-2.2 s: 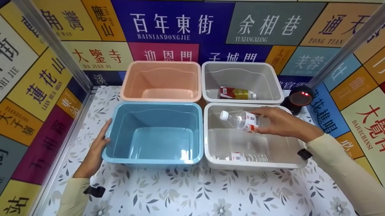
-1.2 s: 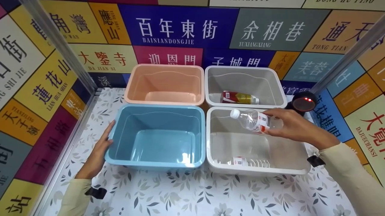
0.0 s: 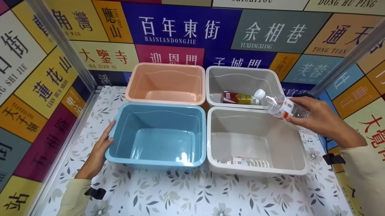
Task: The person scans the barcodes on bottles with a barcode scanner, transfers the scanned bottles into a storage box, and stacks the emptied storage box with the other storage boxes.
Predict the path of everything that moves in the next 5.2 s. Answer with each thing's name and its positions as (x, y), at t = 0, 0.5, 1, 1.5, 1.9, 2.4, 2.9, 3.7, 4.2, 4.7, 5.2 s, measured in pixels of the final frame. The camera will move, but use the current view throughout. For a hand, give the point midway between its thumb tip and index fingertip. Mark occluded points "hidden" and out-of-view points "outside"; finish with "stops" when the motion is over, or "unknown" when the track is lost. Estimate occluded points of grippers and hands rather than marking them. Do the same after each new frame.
clear water bottle with white cap and red-white label: (285, 109) (293, 109) (298, 110) (302, 112) (304, 112) (307, 112) (307, 114) (305, 115) (305, 116) (307, 117) (310, 117)
right hand: (291, 108) (298, 108) (303, 108) (307, 109) (309, 109) (313, 109) (313, 112) (311, 114) (311, 114) (313, 116) (315, 115)

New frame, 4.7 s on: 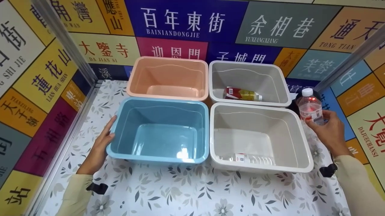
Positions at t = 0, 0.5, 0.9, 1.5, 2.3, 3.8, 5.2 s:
clear water bottle with white cap and red-white label: (312, 114) (314, 114) (315, 112) (313, 107) (311, 100) (297, 92) (269, 86)
right hand: (317, 113) (319, 112) (321, 110) (320, 103) (317, 96) (301, 90) (273, 86)

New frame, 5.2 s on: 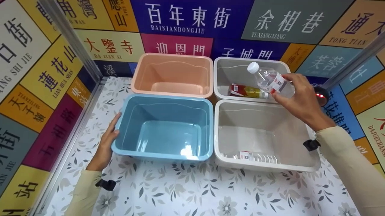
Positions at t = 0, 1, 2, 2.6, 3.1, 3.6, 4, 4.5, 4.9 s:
clear water bottle with white cap and red-white label: (276, 83) (260, 81) (241, 78) (233, 75) (224, 76) (214, 78) (208, 76) (197, 77) (190, 76)
left hand: (124, 118) (124, 118) (126, 126) (127, 129) stops
right hand: (280, 83) (265, 81) (248, 78) (240, 74) (231, 75) (222, 76) (216, 76) (204, 75) (198, 75)

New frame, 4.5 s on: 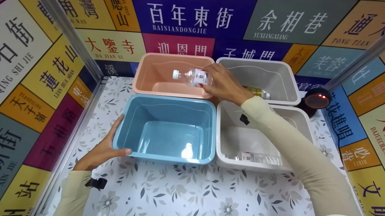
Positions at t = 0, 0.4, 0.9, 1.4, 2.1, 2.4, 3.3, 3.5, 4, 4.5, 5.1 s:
clear water bottle with white cap and red-white label: (199, 77) (192, 77) (187, 77) (182, 76) (179, 78) (178, 79) (178, 84) (177, 86) hidden hidden hidden
right hand: (206, 76) (200, 75) (194, 75) (189, 73) (183, 74) (183, 75) (185, 84) (184, 84) (191, 82) (206, 86) (222, 99)

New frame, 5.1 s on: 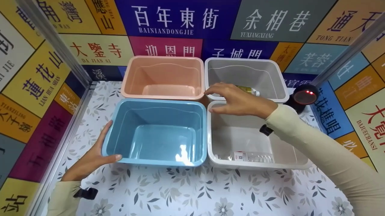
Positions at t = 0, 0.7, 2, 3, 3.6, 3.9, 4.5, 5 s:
right hand: (211, 100) (223, 109) (236, 129) (239, 141) (243, 149) (244, 152) (246, 157) (248, 158)

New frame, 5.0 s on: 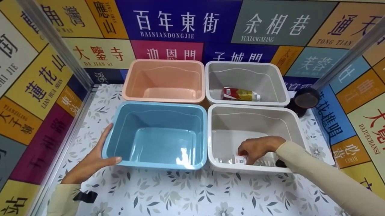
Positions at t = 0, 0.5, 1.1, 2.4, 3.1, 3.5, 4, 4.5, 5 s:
clear water bottle with white cap and red-white label: (244, 160) (244, 160) (242, 155) (244, 145) (246, 136) (249, 130) (256, 124) (262, 118) (267, 114)
right hand: (248, 162) (247, 161) (245, 154) (247, 144) (249, 135) (253, 129) (259, 123) (265, 117) (270, 114)

